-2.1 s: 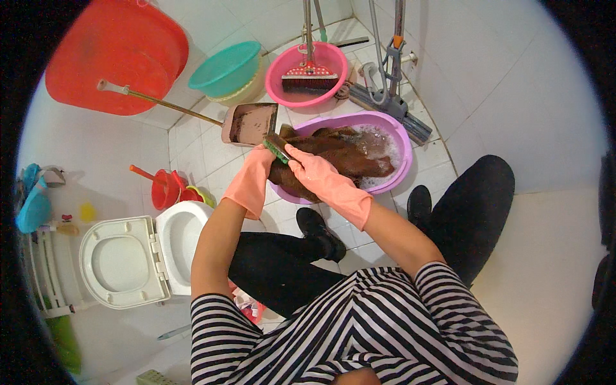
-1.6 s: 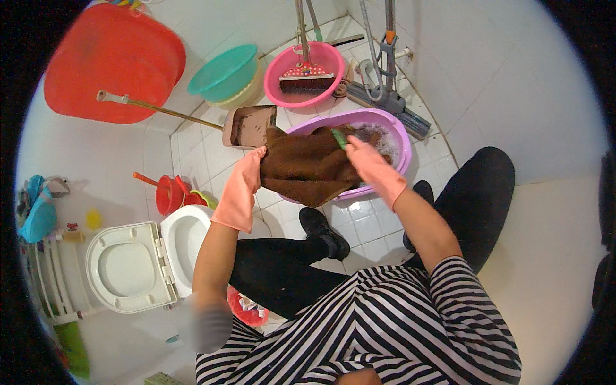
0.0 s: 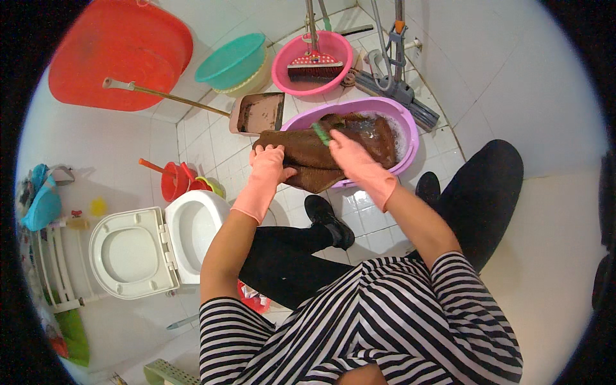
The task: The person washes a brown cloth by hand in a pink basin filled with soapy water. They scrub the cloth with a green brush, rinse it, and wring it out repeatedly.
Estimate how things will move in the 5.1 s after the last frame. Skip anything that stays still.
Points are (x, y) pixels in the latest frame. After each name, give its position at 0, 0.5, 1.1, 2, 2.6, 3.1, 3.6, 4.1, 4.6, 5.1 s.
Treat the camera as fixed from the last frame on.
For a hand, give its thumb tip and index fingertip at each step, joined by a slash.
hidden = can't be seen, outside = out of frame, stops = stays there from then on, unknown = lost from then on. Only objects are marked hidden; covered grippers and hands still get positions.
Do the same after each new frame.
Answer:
brown cloth: (313, 156) (311, 159) (324, 155) (339, 139) (333, 155) (332, 148) (358, 148) (327, 142) (330, 152) (359, 152)
green-bristled scrub brush: (323, 135) (346, 138) (369, 140) (381, 41) (394, 25) (402, 31) (398, 29) (395, 29) (409, 34) (399, 39)
left hand: (291, 169)/(281, 147) (273, 165)/(270, 164) (291, 167)/(288, 152) (382, 154)/(382, 125) (382, 163)/(380, 148) (379, 154)/(380, 143) (365, 122)/(361, 128) (392, 144)/(388, 130) (375, 156)/(378, 149) (365, 137)/(375, 129)
right hand: (335, 141)/(335, 130) (356, 150)/(355, 148) (379, 149)/(378, 145) (397, 58)/(394, 45) (409, 44)/(406, 30) (413, 51)/(412, 35) (408, 46)/(408, 35) (403, 49)/(402, 33) (421, 53)/(418, 35) (412, 56)/(411, 42)

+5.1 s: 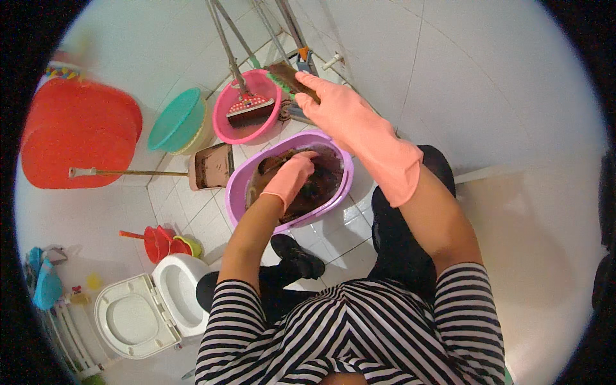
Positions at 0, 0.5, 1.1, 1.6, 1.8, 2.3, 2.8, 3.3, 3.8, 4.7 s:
brown cloth: (308, 185) (265, 190) (248, 197) (248, 195) (256, 203) (253, 205) (256, 200) (255, 190) (238, 204) (244, 207)
green-bristled scrub brush: (289, 81) (264, 156) (264, 179) (294, 172) (298, 173) (257, 180) (299, 170) (226, 192) (252, 191) (281, 178)
left hand: (310, 169)/(319, 157) (235, 192)/(240, 179) (209, 202)/(211, 192) (199, 207)/(201, 194) (215, 217)/(215, 212) (240, 201)/(231, 194) (229, 206)/(229, 200) (209, 186)/(213, 188) (187, 196)/(196, 195) (201, 200)/(203, 204)
right hand: (302, 96)/(306, 76) (275, 168)/(277, 152) (268, 191)/(269, 181) (303, 183)/(301, 177) (303, 176)/(306, 171) (269, 185)/(271, 173) (312, 184)/(306, 178) (247, 201)/(246, 187) (263, 201)/(264, 190) (284, 192)/(285, 186)

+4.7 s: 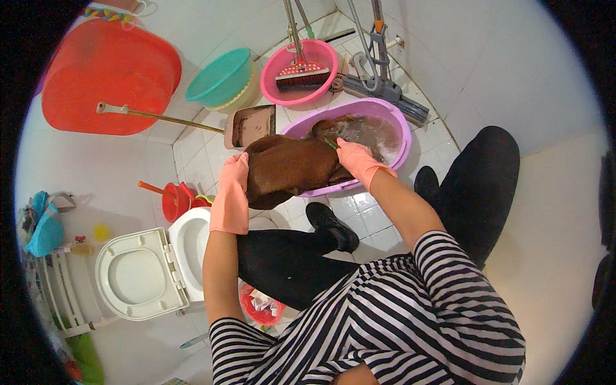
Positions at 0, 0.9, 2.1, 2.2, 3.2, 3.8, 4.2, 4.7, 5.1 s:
brown cloth: (291, 167) (292, 171) (298, 149) (313, 157) (321, 170) (319, 174) (318, 167) (311, 180) (315, 175)
green-bristled scrub brush: (333, 144) (324, 151) (301, 97) (326, 126) (369, 137) (371, 140) (287, 166) (332, 147) (357, 144)
left hand: (247, 153)/(246, 159) (252, 156)/(249, 158) (260, 138)/(260, 137) (282, 158)/(278, 154) (297, 165)/(288, 169) (288, 170)/(280, 166) (279, 169)/(276, 173) (284, 169)/(283, 176) (282, 158)/(276, 165)
right hand: (335, 158)/(335, 153) (330, 158)/(328, 153) (316, 121)/(315, 109) (340, 144)/(342, 141) (373, 143)/(372, 138) (374, 144)/(376, 142) (305, 172)/(301, 159) (340, 154)/(338, 149) (359, 149)/(358, 146)

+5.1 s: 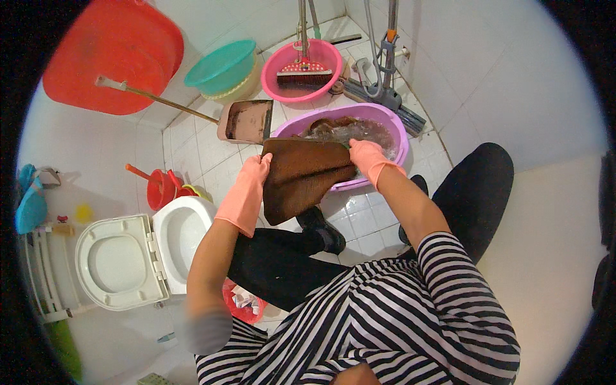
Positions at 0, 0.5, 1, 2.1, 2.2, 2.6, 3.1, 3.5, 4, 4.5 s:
brown cloth: (303, 173) (264, 181) (293, 169) (286, 167) (281, 171) (290, 162) (299, 161) (319, 151) (350, 146) (324, 149)
green-bristled scrub brush: (347, 145) (292, 160) (338, 137) (339, 142) (307, 147) (342, 140) (359, 138) (367, 58) (386, 65) (387, 51)
left hand: (271, 153)/(263, 160) (239, 146)/(236, 157) (254, 163)/(259, 171) (242, 149)/(246, 153) (236, 151)/(239, 156) (240, 149)/(242, 153) (257, 138)/(257, 141) (312, 115)/(318, 116) (364, 162)/(350, 124) (360, 167)/(367, 156)
right hand: (349, 151)/(349, 147) (320, 159)/(319, 152) (342, 150)/(347, 139) (342, 149)/(344, 147) (320, 158)/(320, 153) (345, 143)/(348, 143) (365, 140)/(368, 138) (388, 73)/(388, 65) (404, 78)/(401, 65) (407, 68)/(403, 53)

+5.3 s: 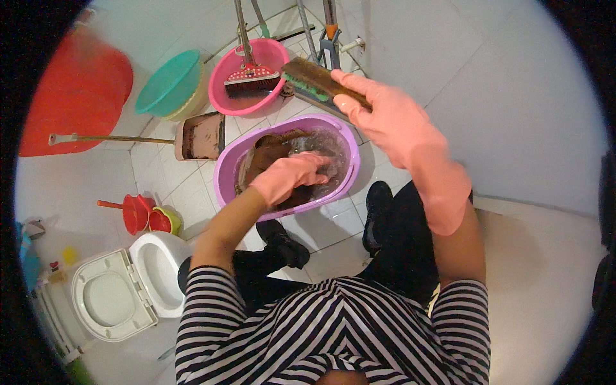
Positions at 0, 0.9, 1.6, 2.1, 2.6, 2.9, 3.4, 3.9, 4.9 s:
brown cloth: (284, 159) (285, 163) (289, 158) (296, 161) (291, 154) (303, 162) (286, 162) (290, 159) (269, 173)
green-bristled scrub brush: (320, 84) (305, 89) (308, 84) (314, 86) (318, 81) (317, 87) (307, 107) (233, 179) (281, 162)
left hand: (320, 184)/(330, 163) (315, 184)/(315, 179) (309, 195)/(315, 162) (325, 183)/(331, 164) (314, 175)/(312, 154) (289, 166)/(286, 141) (244, 174)/(236, 160) (244, 165)/(241, 162) (225, 175)/(228, 178)
right hand: (341, 100)/(342, 79) (332, 106)/(329, 82) (334, 104)/(332, 80) (342, 105)/(338, 80) (337, 101)/(341, 74) (333, 116)/(337, 80) (319, 126)/(321, 107) (244, 195)/(247, 174) (295, 169)/(297, 163)

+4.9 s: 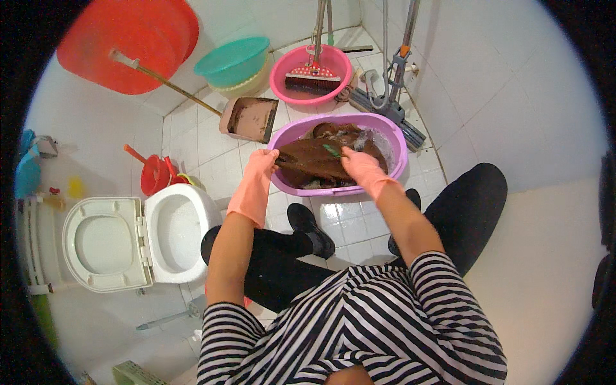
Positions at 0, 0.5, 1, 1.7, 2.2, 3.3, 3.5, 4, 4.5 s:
brown cloth: (318, 159) (326, 163) (316, 154) (325, 157) (297, 141) (272, 132) (272, 128) (260, 113) (317, 128)
green-bristled scrub brush: (333, 150) (335, 147) (352, 149) (282, 148) (345, 145) (347, 154) (337, 132) (280, 106) (366, 44)
left hand: (276, 150)/(277, 154) (301, 159)/(288, 159) (265, 133)/(274, 138) (273, 140)/(282, 145) (231, 111)/(244, 109) (176, 116)/(193, 103) (187, 109)/(207, 94) (205, 85)/(222, 79) (251, 94)/(247, 96)
right hand: (345, 158)/(346, 155) (343, 156)/(347, 150) (361, 157)/(362, 149) (296, 165)/(297, 154) (346, 158)/(345, 149) (351, 161)/(356, 159) (345, 152)/(350, 153) (281, 147)/(289, 132) (360, 73)/(353, 63)

